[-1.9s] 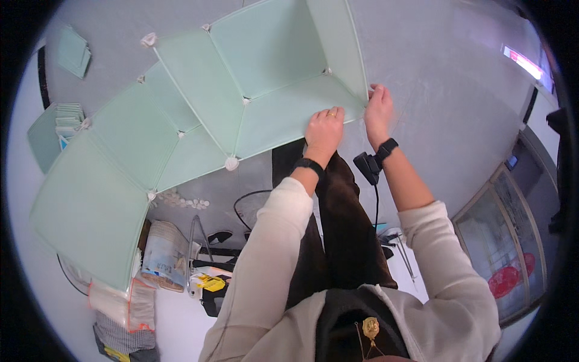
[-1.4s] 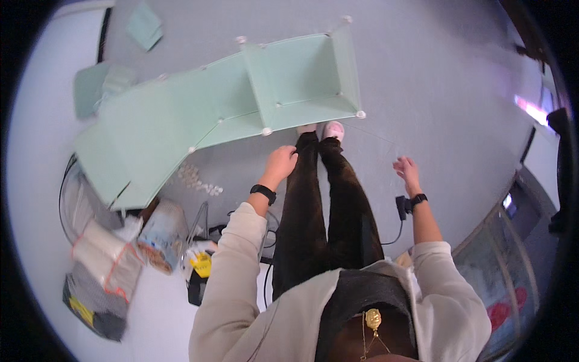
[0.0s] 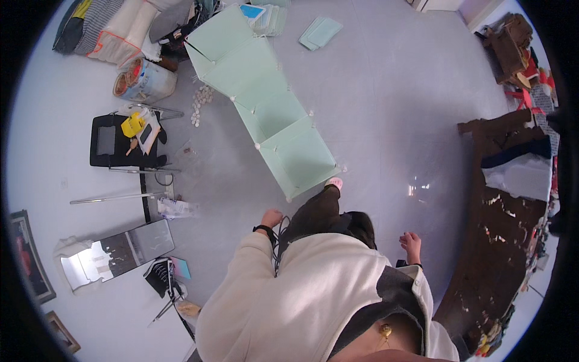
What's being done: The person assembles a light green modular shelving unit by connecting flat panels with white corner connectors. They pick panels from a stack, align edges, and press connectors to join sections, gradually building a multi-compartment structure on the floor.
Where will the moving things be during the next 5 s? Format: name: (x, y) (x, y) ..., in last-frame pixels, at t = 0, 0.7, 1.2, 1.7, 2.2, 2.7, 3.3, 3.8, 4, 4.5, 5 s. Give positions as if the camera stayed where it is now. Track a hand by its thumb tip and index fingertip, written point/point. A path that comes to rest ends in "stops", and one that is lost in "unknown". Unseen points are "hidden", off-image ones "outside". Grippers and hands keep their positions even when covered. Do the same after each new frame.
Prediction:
left hand: (282, 214)/(282, 215) (350, 157)/(347, 160) (353, 137)/(352, 141) (350, 53)/(348, 57) (349, 46)/(352, 49) (362, 13)/(365, 14) outside outside outside outside outside
right hand: (406, 234)/(404, 235) (454, 148)/(454, 154) (432, 64)/(432, 67) (399, 15)/(402, 16) outside outside outside outside outside outside outside

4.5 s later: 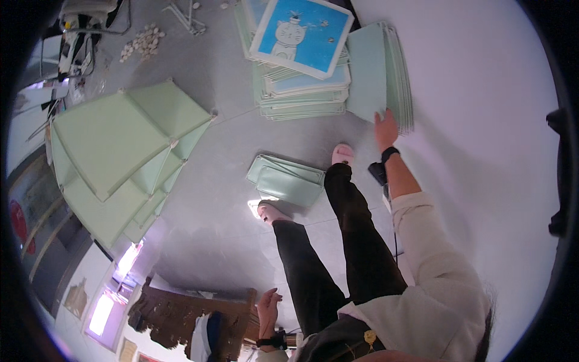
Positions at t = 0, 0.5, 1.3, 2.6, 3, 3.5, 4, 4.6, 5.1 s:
light green square panel: (367, 72) (358, 118) (180, 276) (153, 174) (152, 167) (149, 169) (149, 165) stops
left hand: (276, 295)/(276, 290) (283, 283)/(285, 274) (174, 307)/(175, 300) (107, 186)/(103, 181) (110, 185)/(105, 180) (109, 183)/(106, 179) (109, 182)/(106, 178) (110, 186)/(104, 180) (112, 189)/(105, 179)
right hand: (377, 115)/(387, 111) (382, 190)/(383, 178) (176, 292)/(165, 291) (152, 215)/(154, 203) (149, 208)/(152, 198) (144, 208)/(146, 199) (144, 204)/(147, 195) (146, 200)/(149, 193) (148, 199)/(152, 191)

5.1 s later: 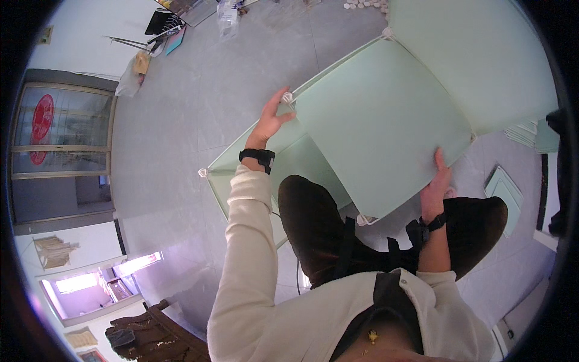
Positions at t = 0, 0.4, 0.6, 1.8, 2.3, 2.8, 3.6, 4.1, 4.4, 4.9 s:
light green square panel: (384, 127) (384, 124) (383, 125) (381, 127) (380, 122) (380, 122) (393, 128) (390, 126) (391, 123) (400, 124)
left hand: (296, 114)/(288, 88) (295, 117)/(287, 87) (295, 118)/(288, 90) (294, 108)/(290, 90) (292, 108)/(289, 94) (289, 99)/(289, 92) (377, 40)/(376, 35) (376, 40)/(373, 34) (370, 38)/(368, 31) (418, 82)/(411, 58)
right hand: (438, 150)/(436, 144) (438, 150)/(435, 146) (439, 150)/(435, 146) (429, 158)/(425, 150) (425, 157)/(420, 150) (420, 161)/(416, 155) (453, 145)/(446, 142) (450, 140)/(444, 139) (447, 136)/(442, 135) (460, 142)/(453, 141)

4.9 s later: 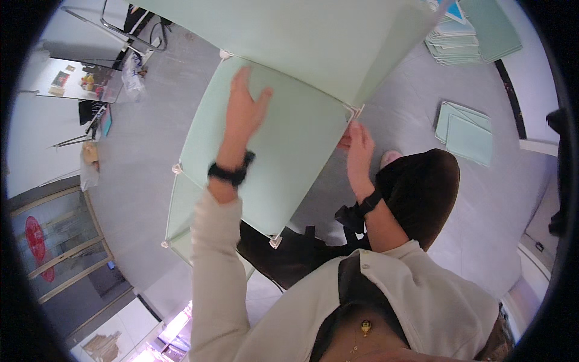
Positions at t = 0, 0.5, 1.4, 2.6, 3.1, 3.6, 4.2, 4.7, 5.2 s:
light green square panel: (270, 145) (269, 143) (285, 157) (279, 144) (280, 146) (255, 143) stops
left hand: (268, 93)/(252, 72) (359, 137)/(362, 130) (361, 125)/(357, 117) (287, 231)/(270, 231) (276, 233)/(269, 231) (253, 250)/(257, 233) (254, 242)/(260, 224) (254, 246)/(257, 228) (254, 238)/(259, 226)
right hand: (352, 123)/(347, 122) (366, 110)/(367, 104) (368, 111)/(365, 99) (291, 216)/(287, 213) (294, 214)/(290, 212) (254, 206)/(254, 196) (192, 124)/(197, 117) (189, 126)/(197, 121) (191, 129)/(196, 126)

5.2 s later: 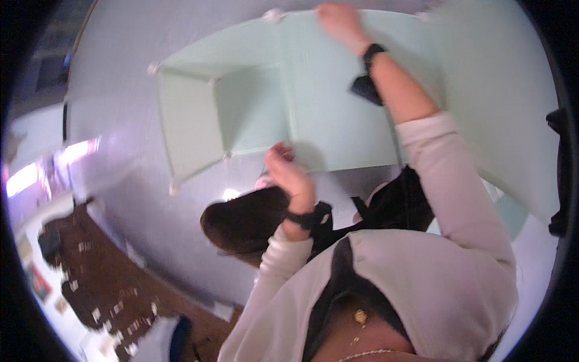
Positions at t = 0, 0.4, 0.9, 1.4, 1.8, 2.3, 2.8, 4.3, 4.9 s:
left hand: (269, 152)/(280, 145) (272, 141)/(267, 133) (390, 17)/(382, 7) outside (257, 5)/(254, 16) (259, 6)/(253, 14) (259, 6)/(253, 14) (407, 15)/(403, 8) (390, 6)/outside
right hand: (317, 13)/(320, 15) (364, 93)/(365, 84) (433, 162)/(431, 157) (415, 146)/(416, 138) (414, 147)/(419, 138) (418, 144)/(420, 133) (413, 143)/(415, 135) (436, 146)/(430, 135) (413, 131)/(408, 129)

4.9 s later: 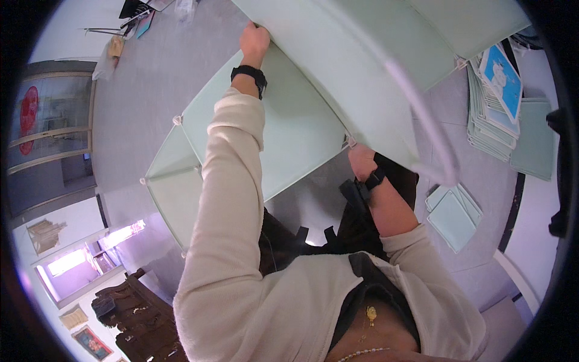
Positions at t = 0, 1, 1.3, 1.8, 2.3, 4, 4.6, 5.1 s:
left hand: (261, 27)/(256, 23) (207, 197)/(219, 181) (209, 197)/(215, 181) (229, 192)/(215, 181) (218, 198)/(227, 185) (216, 190)/(217, 184) (179, 146)/(185, 135) (218, 191)/(219, 179)
right hand: (361, 124)/(360, 124) (366, 123)/(368, 112) (373, 117)/(372, 108) (373, 117)/(366, 113) (388, 113)/(377, 108) (365, 130)/(366, 122) (376, 110)/(365, 108) (382, 107)/(368, 106)

